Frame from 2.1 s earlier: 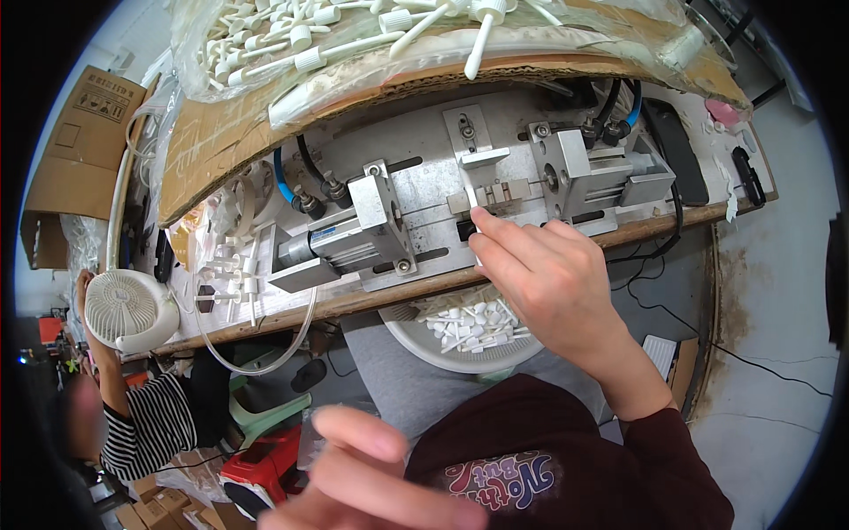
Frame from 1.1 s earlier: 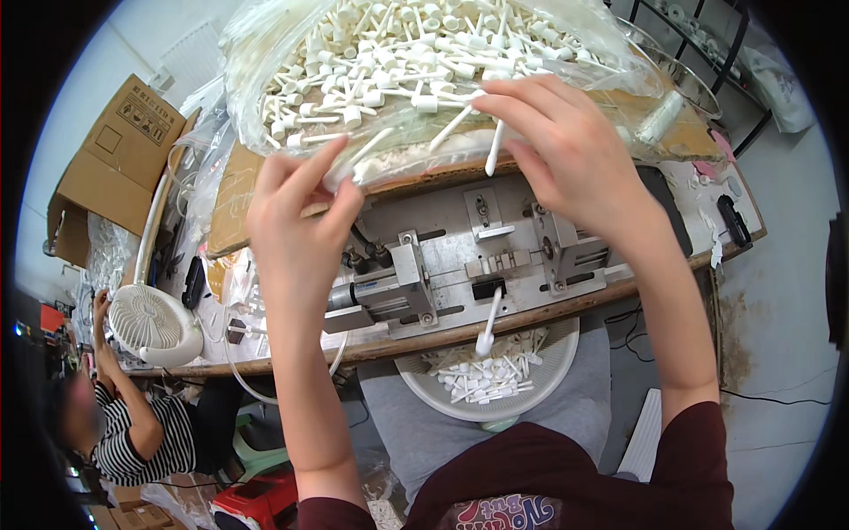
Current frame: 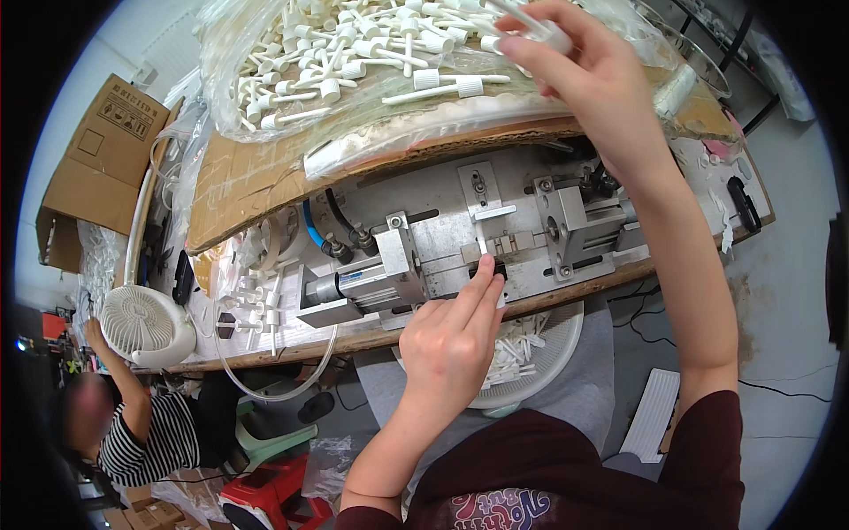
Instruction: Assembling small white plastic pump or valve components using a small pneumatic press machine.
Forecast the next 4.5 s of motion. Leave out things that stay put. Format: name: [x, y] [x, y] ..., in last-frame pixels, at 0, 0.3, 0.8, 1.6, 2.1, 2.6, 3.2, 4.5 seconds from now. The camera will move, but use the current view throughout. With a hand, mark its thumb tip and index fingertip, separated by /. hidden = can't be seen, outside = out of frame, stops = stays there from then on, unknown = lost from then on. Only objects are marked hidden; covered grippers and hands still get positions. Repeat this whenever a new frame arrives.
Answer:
white plastic capped stem: [483, 249] [486, 266] hidden hidden hidden hidden hidden hidden
white plastic capped stem: [533, 29] [528, 250] [485, 288] [488, 271] hidden hidden hidden hidden
white plastic capped stem: [537, 29] [530, 218] [550, 274] [530, 285] [481, 250] [495, 277] hidden hidden
white plastic capped stem: [544, 32] [532, 211] [559, 272] [564, 286] [561, 298] [552, 277] [481, 240] hidden
white plastic capped stem: [442, 90] [442, 90] [442, 90] [442, 90] [442, 90] [442, 90] [474, 91] [343, 306]
left hand: [495, 311]/[497, 283] [521, 324]/[499, 284] [506, 329]/[497, 301] [542, 351]/[542, 318] [494, 312]/[500, 287] [485, 252]/[480, 218] [501, 93]/[462, 88] [401, 343]/[351, 319]
right hand: [512, 50]/[511, 39] [528, 235]/[509, 216] [563, 289]/[550, 255] [539, 306]/[528, 265] [536, 337]/[563, 294] [545, 327]/[550, 287] [510, 313]/[504, 292] [398, 75]/[412, 44]

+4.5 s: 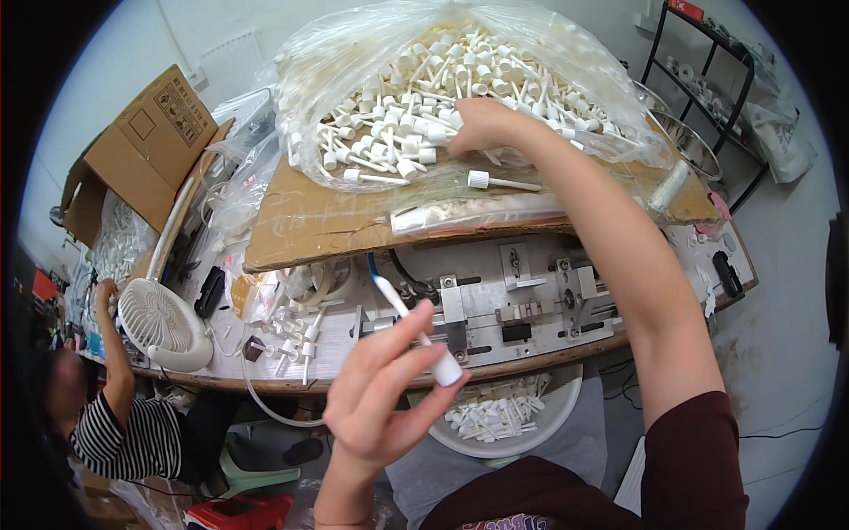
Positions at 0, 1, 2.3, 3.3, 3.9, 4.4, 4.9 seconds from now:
white plastic capped stem: [422, 337] [512, 316] [513, 367] hidden hidden hidden hidden
white plastic capped stem: hidden [542, 140] [538, 333] [525, 348] hidden hidden hidden
white plastic capped stem: hidden hidden hidden [495, 257] [510, 302] [519, 307] [513, 310]
white plastic capped stem: hidden hidden hidden hidden hidden [571, 142] [585, 271]
white plastic capped stem: hidden hidden hidden hidden hidden [573, 148] [593, 287]
white plastic capped stem: hidden hidden hidden hidden hidden [592, 141] [609, 263]
white plastic capped stem: hidden hidden hidden hidden [529, 149] [588, 128] [612, 257]
left hand: [458, 372]/[435, 344] [517, 369]/[521, 348] [499, 327]/[493, 308] [503, 303]/[505, 268] [518, 355]/[518, 331] [521, 361]/[526, 339] [518, 361]/[521, 339]
right hand: [454, 156]/[465, 129] [539, 148]/[542, 138] [545, 371]/[545, 349] [556, 196]/[547, 171] [532, 164]/[531, 146] [566, 132]/[566, 127] [603, 243]/[586, 247]

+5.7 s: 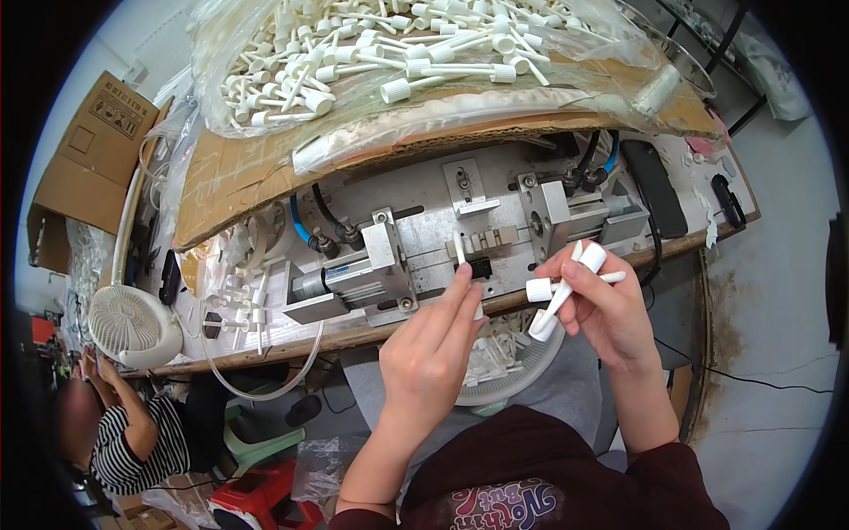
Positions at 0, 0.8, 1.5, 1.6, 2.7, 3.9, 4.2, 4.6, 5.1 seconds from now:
white plastic capped stem: [462, 257] [469, 274] hidden hidden hidden hidden hidden hidden hidden
white plastic capped stem: [554, 305] [539, 312] [467, 244] [467, 243] hidden hidden hidden hidden hidden
white plastic capped stem: [568, 285] [538, 314] [570, 302] [571, 303] [469, 252] hidden hidden hidden hidden
white plastic capped stem: [573, 281] [556, 300] [581, 299] [581, 299] [595, 270] [467, 230] [477, 258] hidden hidden
left hand: [479, 321]/[477, 291] [531, 368]/[535, 341] [482, 305]/[482, 275] [482, 305]/[481, 276] [484, 312]/[485, 286] [495, 386]/[491, 365] [451, 400]/[455, 386] [462, 397]/[459, 397] [475, 400]/[476, 395]
right hand: [565, 263]/[552, 265] [541, 288]/[523, 295] [579, 282]/[564, 274] [581, 281]/[565, 277] [637, 280]/[592, 226] [496, 307]/[500, 294] [498, 370]/[495, 365] [471, 382]/[466, 376] [481, 363]/[474, 354]

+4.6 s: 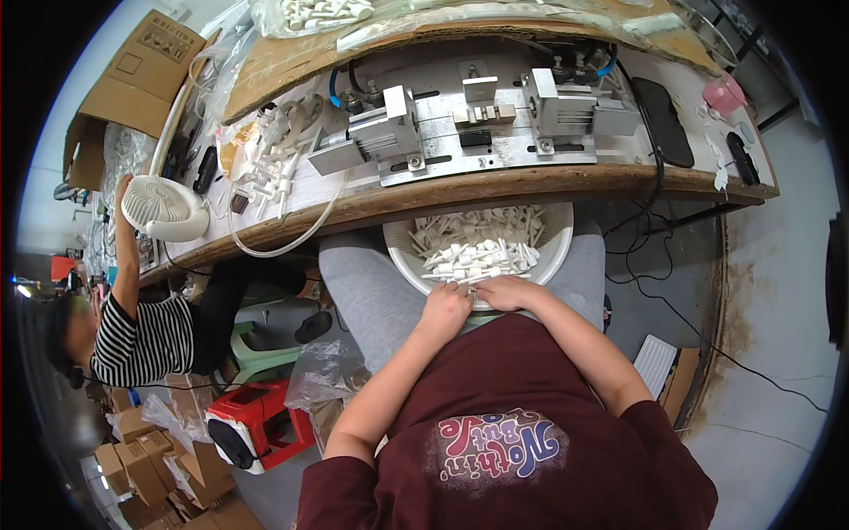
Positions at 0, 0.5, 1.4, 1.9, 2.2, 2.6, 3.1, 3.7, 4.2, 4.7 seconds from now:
white plastic capped stem: hidden hidden hidden [418, 8] [422, 15] [469, 136] [474, 128] [474, 157] hidden hidden
white plastic capped stem: hidden hidden outside outside [480, 7] [492, 8] [496, 26] [480, 127] [474, 121] [472, 111]
left hand: [465, 305]/[463, 306] [478, 311]/[479, 306] [417, 37]/[419, 22] [431, 13]/outside [434, 27]/[421, 12] [469, 176]/[471, 146] [475, 178]/[478, 150] outside [464, 0]/outside outside
right hand: [477, 294]/[473, 291] [489, 279]/[484, 270] [480, 283]/[476, 274] [502, 40]/[497, 28] [496, 6]/[490, 1] [494, 19]/[487, 8] [519, 70]/[507, 39] [504, 186]/[492, 158] [499, 184]/[498, 171] [494, 178]/[496, 170]

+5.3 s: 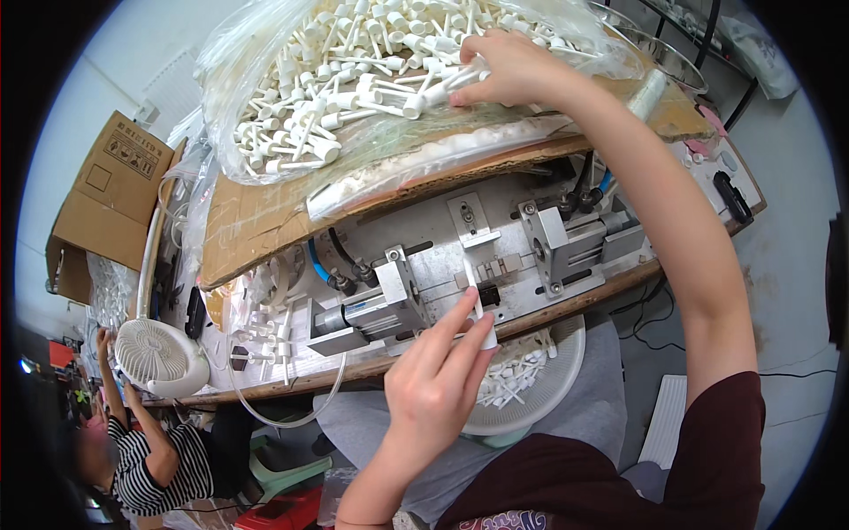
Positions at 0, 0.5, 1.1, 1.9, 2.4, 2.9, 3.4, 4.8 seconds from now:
white plastic capped stem: [479, 305] [471, 271] hidden hidden hidden hidden hidden hidden
white plastic capped stem: hidden [419, 122] [467, 301] [473, 275] [481, 308] hidden hidden hidden
white plastic capped stem: hidden [431, 107] [488, 279] [565, 251] [503, 294] [469, 270] hidden hidden
white plastic capped stem: hidden hidden hidden hidden hidden [403, 118] [474, 287] hidden
left hand: [486, 351]/[484, 323] [487, 331]/[488, 306] [460, 342]/[448, 281] [493, 331]/[489, 305] [417, 180]/[402, 147] [429, 127]/[416, 103] [476, 340]/[480, 305] outside
right hand: [464, 92]/[469, 58] [459, 99]/[447, 89] [523, 264]/[484, 221] [551, 313]/[553, 257] [522, 339]/[519, 316] [501, 331]/[492, 318] [496, 125]/[517, 75] [533, 116]/[519, 124]

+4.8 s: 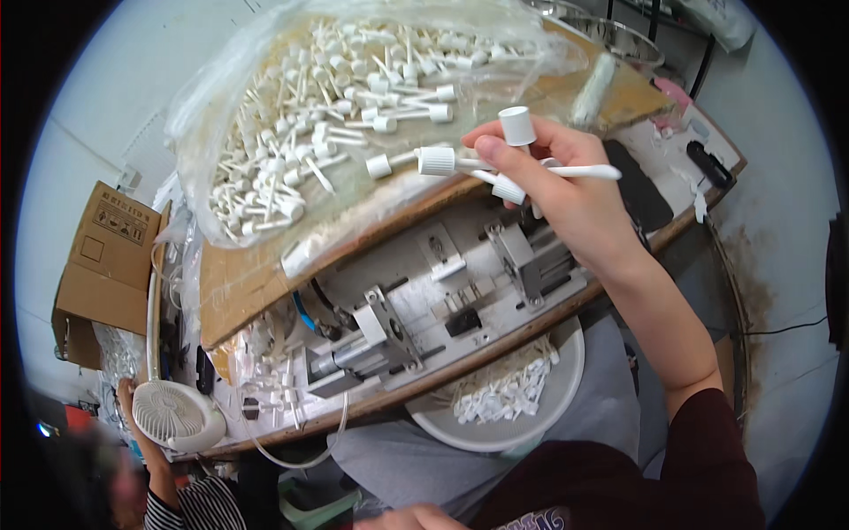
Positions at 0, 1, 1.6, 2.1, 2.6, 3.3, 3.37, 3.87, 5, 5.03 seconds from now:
white plastic capped stem: [458, 163] [506, 323] [495, 374] [465, 331] [462, 294] hidden hidden hidden hidden hidden
white plastic capped stem: [494, 182] [518, 337] [515, 378] [528, 335] [536, 333] [472, 328] [468, 318] [460, 298] [465, 312] [465, 312]
white plastic capped stem: [570, 171] [607, 334] [589, 370] [614, 341] [617, 345] [592, 353] [598, 352] [578, 374] [560, 340] [556, 342]
left hand: outside [494, 521]/[489, 492] [490, 400]/[488, 357] [484, 369]/[474, 337] [481, 345]/[475, 322] [491, 371]/[488, 343] [488, 363]/[485, 336] [496, 355]/[485, 326] [524, 378]/[521, 347] [526, 383]/[523, 351]
right hand: [483, 140]/[476, 148] [526, 308]/[511, 294] [513, 359]/[501, 346] [551, 321]/[536, 309] [559, 321]/[546, 310] [543, 319]/[530, 326] [550, 320]/[532, 329] [533, 346]/[534, 318] [555, 313]/[541, 337] [545, 317]/[534, 338]

